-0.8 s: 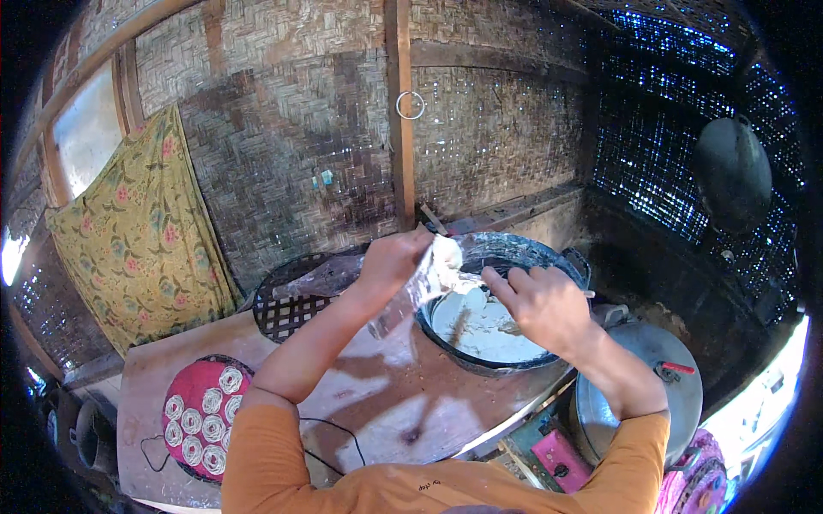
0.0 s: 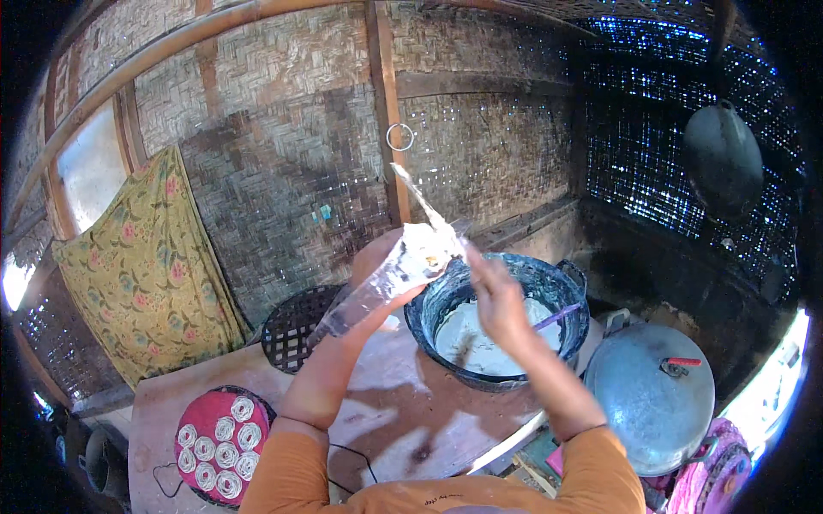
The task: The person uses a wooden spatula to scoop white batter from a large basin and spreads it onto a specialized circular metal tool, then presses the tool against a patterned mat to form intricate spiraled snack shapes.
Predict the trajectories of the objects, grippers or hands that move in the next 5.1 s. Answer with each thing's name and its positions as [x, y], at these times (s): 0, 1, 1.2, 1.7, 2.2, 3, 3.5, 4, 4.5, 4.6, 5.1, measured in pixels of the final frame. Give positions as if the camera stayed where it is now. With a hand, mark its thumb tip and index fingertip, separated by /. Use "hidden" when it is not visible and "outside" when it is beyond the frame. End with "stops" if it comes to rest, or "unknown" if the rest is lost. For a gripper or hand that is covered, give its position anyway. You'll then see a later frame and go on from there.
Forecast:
dough press with brass tube and wooden crossbar: [414, 261] [289, 276] [262, 311] [235, 460] [210, 468] [201, 378] [193, 379] [198, 381] [189, 382] [185, 391] [180, 399]
wooden plunger with crossbar handle: [393, 336] [393, 336] [352, 409] [237, 388] [174, 425] [204, 350] [194, 355] [198, 359] [190, 359] [185, 371] [179, 380]
batter-coated wooden spatula: [437, 221] [501, 346] [492, 345] [492, 345] [492, 345] hidden hidden hidden hidden hidden hidden
left hand: [432, 265]/[418, 237] [308, 284]/[307, 275] [268, 323]/[276, 317] [240, 463]/[234, 452] [227, 485]/[232, 473] [158, 338]/[169, 327] [149, 348]/[155, 339] [153, 353]/[160, 344] [140, 346]/[150, 341] [140, 359]/[147, 353] [138, 378]/[142, 372]
right hand: [482, 280]/[474, 248] [449, 356]/[443, 345] [377, 377]/[323, 408] [234, 418]/[243, 380] [193, 463]/[191, 423] [208, 349]/[222, 382] [198, 356]/[216, 376] [201, 360]/[220, 378] [206, 364]/[221, 385] [194, 366]/[211, 391] [177, 374]/[201, 394]

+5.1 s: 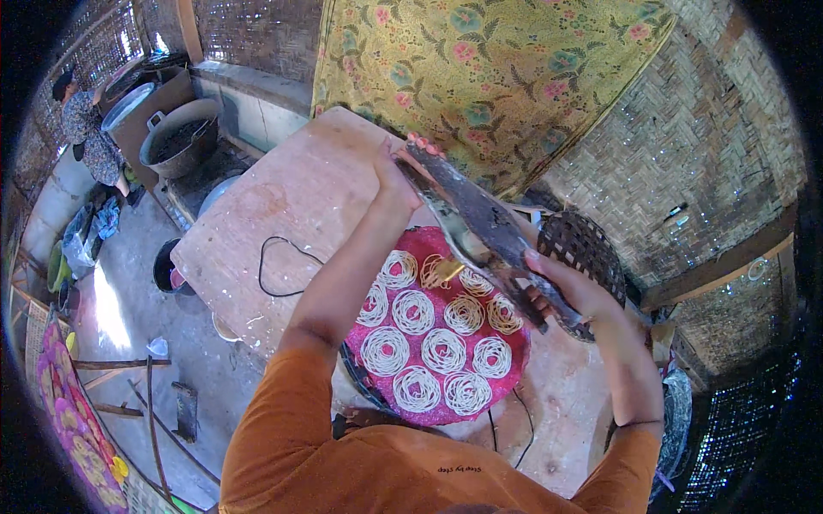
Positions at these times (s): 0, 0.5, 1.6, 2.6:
dough press with brass tube and wooden crossbar: [465, 249] [464, 256] [479, 221] [445, 184]
wooden plunger with crossbar handle: [495, 231] [486, 236] [495, 203] [474, 175]
left hand: [388, 133]/[412, 138] [388, 142]/[412, 150] [401, 118]/[418, 128] [354, 69]/[388, 79]
right hand: [531, 251]/[515, 286] [526, 261]/[511, 296] [533, 218]/[526, 253] [520, 258]/[502, 248]

